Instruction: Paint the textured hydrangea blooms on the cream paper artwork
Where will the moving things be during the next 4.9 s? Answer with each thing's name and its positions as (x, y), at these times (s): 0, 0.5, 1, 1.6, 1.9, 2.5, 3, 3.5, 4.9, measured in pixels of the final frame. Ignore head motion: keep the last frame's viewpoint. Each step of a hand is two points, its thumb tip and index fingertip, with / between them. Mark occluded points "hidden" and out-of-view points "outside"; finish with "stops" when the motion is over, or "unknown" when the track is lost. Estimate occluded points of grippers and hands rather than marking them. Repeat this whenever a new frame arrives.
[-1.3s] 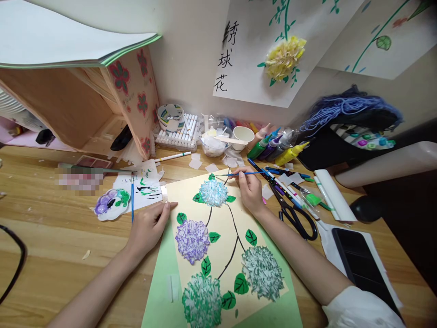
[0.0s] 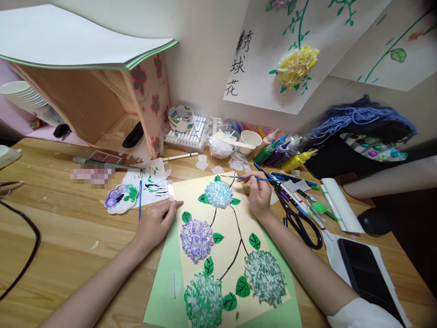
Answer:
thin blue paintbrush: (251, 179) (155, 173) (120, 190) (117, 190) (116, 182) (279, 188) (272, 204) (267, 203) (282, 204)
left hand: (177, 204)/(183, 203) (173, 204)/(179, 212) (175, 208)/(179, 207) (176, 206)/(179, 212) (175, 206)/(178, 214) (172, 201)/(179, 207) (174, 201)/(177, 206) (174, 201)/(177, 205) (173, 200)/(174, 202)
right hand: (253, 177)/(244, 178) (143, 179)/(138, 190) (110, 195)/(113, 203) (111, 193)/(113, 202) (109, 183)/(111, 194) (275, 183)/(271, 184) (274, 201)/(268, 203) (265, 200)/(262, 202) (283, 202)/(270, 203)

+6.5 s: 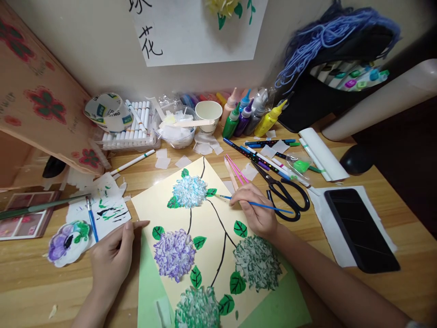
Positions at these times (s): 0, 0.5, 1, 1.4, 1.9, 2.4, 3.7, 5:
thin blue paintbrush: (253, 203) (258, 203) (250, 203) (251, 206) (252, 204) (281, 193) (51, 248) (27, 270)
left hand: (133, 225)/(142, 222) (133, 224)/(142, 222) (133, 225)/(143, 222) (134, 225)/(143, 222) (132, 225)/(143, 222) (132, 234)/(146, 231) (87, 265)/(39, 241) (85, 264)/(46, 241)
right hand: (241, 201)/(230, 205) (246, 201)/(233, 203) (239, 201)/(227, 206) (239, 204)/(227, 207) (242, 202)/(231, 207) (267, 188)/(257, 189) (37, 261)/(48, 262) outside/(37, 274)

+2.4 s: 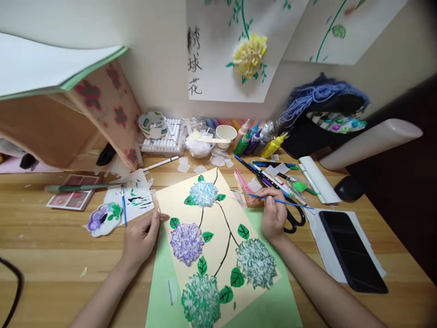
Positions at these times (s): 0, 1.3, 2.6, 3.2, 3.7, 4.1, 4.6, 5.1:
thin blue paintbrush: (280, 200) (107, 213) (92, 223) (90, 208) (112, 193) (100, 188) (97, 189) (87, 190)
small white palette with purple and green paint: (104, 218) (104, 225) (103, 226) (102, 226) (98, 226) stops
left hand: (159, 216)/(166, 219) (116, 238)/(88, 210) (115, 237)/(92, 212) (115, 237)/(93, 211) (110, 235)/(87, 211) stops
right hand: (269, 196)/(261, 196) (97, 220)/(99, 224) (76, 233)/(92, 231) (72, 222)/(95, 221) (101, 199)/(111, 203) (90, 190)/(103, 194) (88, 192)/(96, 197) (83, 196)/(92, 201)

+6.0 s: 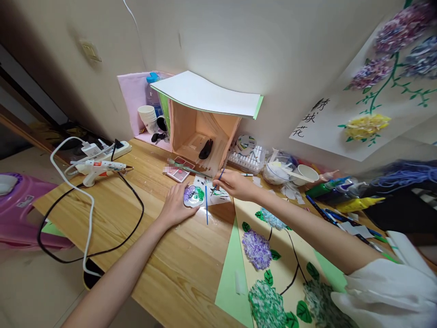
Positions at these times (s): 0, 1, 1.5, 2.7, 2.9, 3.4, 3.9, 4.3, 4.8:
thin blue paintbrush: (220, 177) (235, 184) (245, 183) outside outside outside hidden outside hidden
cream paper hydrangea artwork: (280, 259) (280, 259) (280, 259) (296, 273) (298, 275) (310, 281) outside outside outside
right hand: (213, 183)/(214, 189) (231, 187)/(226, 194) (242, 184)/(235, 190) outside outside outside unknown

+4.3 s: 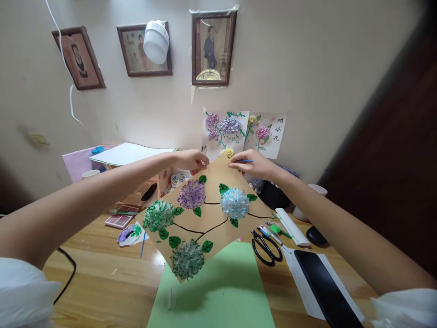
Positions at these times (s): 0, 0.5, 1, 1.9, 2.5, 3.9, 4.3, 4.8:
thin blue paintbrush: (249, 162) (297, 170) (283, 185) (262, 209) (256, 214) (146, 221) (165, 215) (145, 237)
cream paper hydrangea artwork: (205, 214) (230, 200) (213, 191) (212, 232) (216, 241) (212, 240) stops
left hand: (206, 174)/(209, 172) (153, 158)/(160, 164) (155, 189)/(166, 190) (172, 233)/(170, 237) (180, 238)/(181, 238) (134, 250)/(125, 222) (138, 249)/(130, 221) (138, 246)/(131, 223)
right hand: (228, 166)/(230, 171) (275, 166)/(274, 167) (265, 176)/(266, 176) (251, 205)/(248, 204) (250, 215)/(246, 208) (146, 221)/(145, 226) (169, 212)/(166, 217) (159, 247)/(150, 248)

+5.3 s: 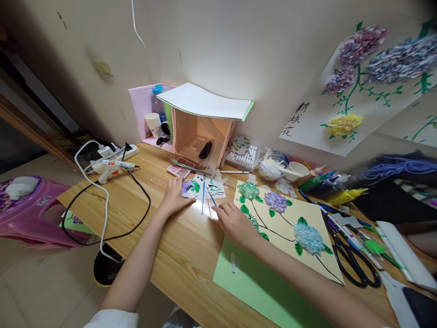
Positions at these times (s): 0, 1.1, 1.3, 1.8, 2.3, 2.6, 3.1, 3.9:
small white palette with purple and green paint: (191, 188) (218, 186) (266, 198) (346, 221) (335, 207) (325, 204) (314, 199) (306, 192)
left hand: (195, 198)/(187, 174) (217, 194)/(209, 166) (258, 209)/(258, 175) (329, 232)/(335, 195) (320, 219)/(321, 185) (312, 217)/(313, 183) (302, 211)/(302, 176) (292, 204)/(294, 166)
right hand: (220, 214)/(212, 209) (300, 218)/(292, 216) (402, 230)/(390, 230) (376, 207)/(376, 203) (340, 183)/(343, 183) (326, 179)/(329, 178) (339, 173)/(341, 170) (320, 161)/(322, 158)

